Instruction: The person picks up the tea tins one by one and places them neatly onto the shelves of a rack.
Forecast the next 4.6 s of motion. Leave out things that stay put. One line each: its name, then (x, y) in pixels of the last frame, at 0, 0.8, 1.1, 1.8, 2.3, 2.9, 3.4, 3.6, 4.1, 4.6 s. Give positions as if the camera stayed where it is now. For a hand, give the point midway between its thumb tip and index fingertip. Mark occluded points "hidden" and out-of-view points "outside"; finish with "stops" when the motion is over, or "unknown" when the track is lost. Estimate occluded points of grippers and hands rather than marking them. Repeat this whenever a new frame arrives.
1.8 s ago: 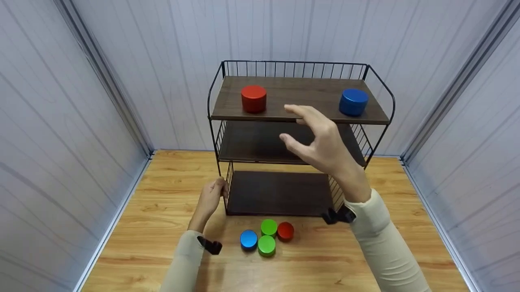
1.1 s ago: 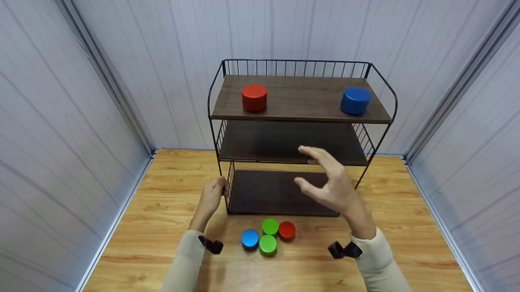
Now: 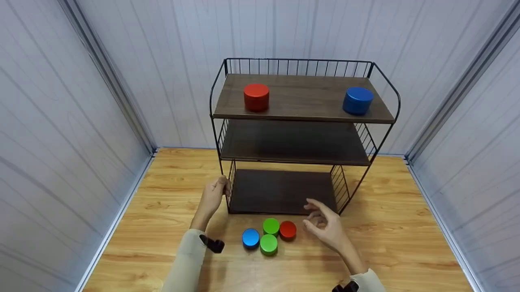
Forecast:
red round tea tin: (288, 230) (288, 230) (288, 230) (288, 231) (288, 230) (288, 231) (289, 230) (290, 229) (291, 223) (291, 218)
right hand: (302, 210) (294, 223) (288, 224) (283, 226) (284, 228) (284, 229) (285, 229) (286, 228) (287, 221) (288, 215)

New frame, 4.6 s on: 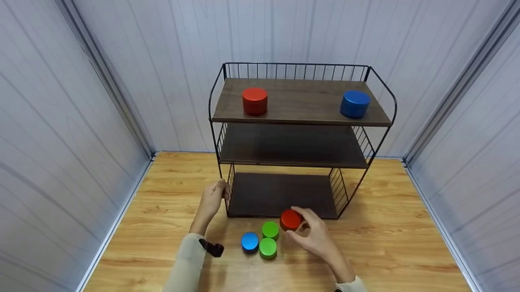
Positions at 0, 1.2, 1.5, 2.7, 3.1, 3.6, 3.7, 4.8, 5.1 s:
red round tea tin: (290, 221) (318, 179) (324, 170) (343, 150) stops
right hand: (287, 218) (313, 179) (320, 169) (340, 148) (341, 147) (340, 149) (340, 149) (346, 152) (344, 164)

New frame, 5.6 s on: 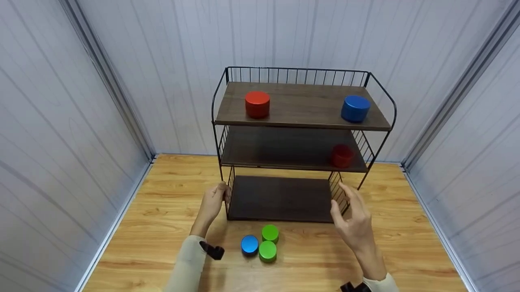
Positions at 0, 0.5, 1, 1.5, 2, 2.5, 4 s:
right hand: (333, 191) (319, 204) (305, 214) (296, 221) (287, 226) (278, 230) (270, 229)

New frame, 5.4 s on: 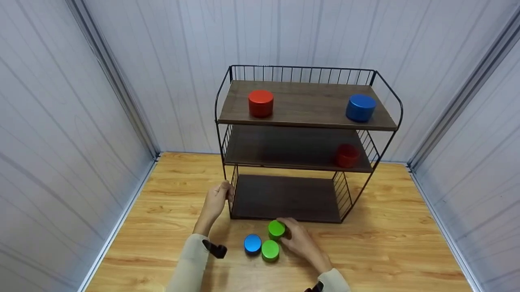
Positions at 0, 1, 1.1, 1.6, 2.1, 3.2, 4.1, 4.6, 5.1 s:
green round tea tin: (276, 230) (274, 217) (273, 216) (270, 206) (269, 196) (276, 175) (272, 161) (267, 153) (262, 149)
right hand: (276, 227) (275, 216) (274, 214) (270, 204) (269, 194) (277, 173) (271, 159) (267, 151) (261, 147)

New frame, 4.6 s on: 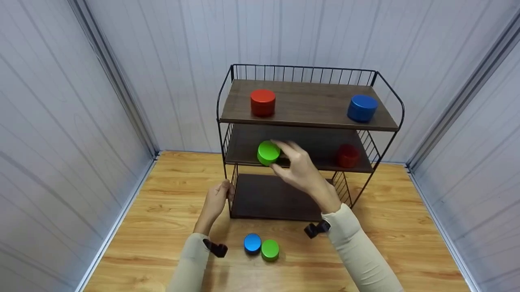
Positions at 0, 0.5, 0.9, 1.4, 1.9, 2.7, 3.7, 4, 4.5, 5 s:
green round tea tin: (268, 152) (263, 148) (260, 147) stops
right hand: (268, 151) (263, 146) (258, 145) (257, 144) (260, 143) (284, 160) (287, 210) (286, 225) (286, 244) (284, 249)

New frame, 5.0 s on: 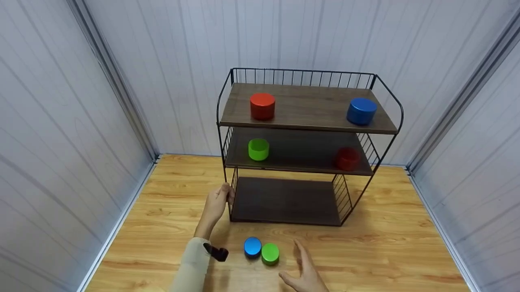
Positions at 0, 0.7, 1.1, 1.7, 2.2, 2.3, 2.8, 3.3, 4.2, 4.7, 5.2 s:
green round tea tin: (270, 254) (270, 254) (269, 253) (270, 254) (270, 254) (271, 254) (275, 251) (281, 247) (292, 238) (297, 233) (303, 229)
right hand: (285, 252) (267, 252) (269, 253) (267, 252) (267, 251) (268, 251) (272, 247) (278, 244) (290, 237) (296, 231) (300, 227)

